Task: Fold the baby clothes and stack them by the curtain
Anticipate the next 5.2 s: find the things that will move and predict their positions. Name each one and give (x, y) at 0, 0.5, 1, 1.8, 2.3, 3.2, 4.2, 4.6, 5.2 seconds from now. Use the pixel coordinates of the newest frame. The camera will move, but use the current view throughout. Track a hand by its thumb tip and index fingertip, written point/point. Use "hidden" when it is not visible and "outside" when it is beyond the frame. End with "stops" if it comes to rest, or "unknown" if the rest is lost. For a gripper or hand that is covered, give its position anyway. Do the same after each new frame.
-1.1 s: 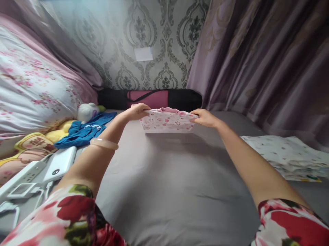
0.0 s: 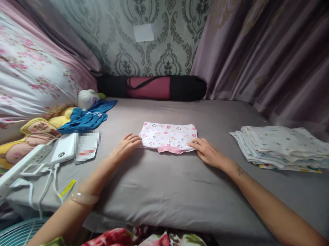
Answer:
left hand: (134, 145)/(143, 144) (164, 134)/(167, 129) (168, 132)/(168, 126) (166, 135)/(166, 129) (166, 133)/(166, 128) (161, 132)/(160, 127) (151, 131)/(150, 126) (152, 131)/(152, 127) (166, 132)/(166, 127)
right hand: (199, 150)/(186, 146) (178, 136)/(172, 129) (171, 133)/(169, 126) (169, 135)/(169, 127) (172, 133)/(171, 126) (177, 133)/(176, 126) (188, 132)/(189, 126) (187, 132)/(188, 127) (183, 132)/(184, 127)

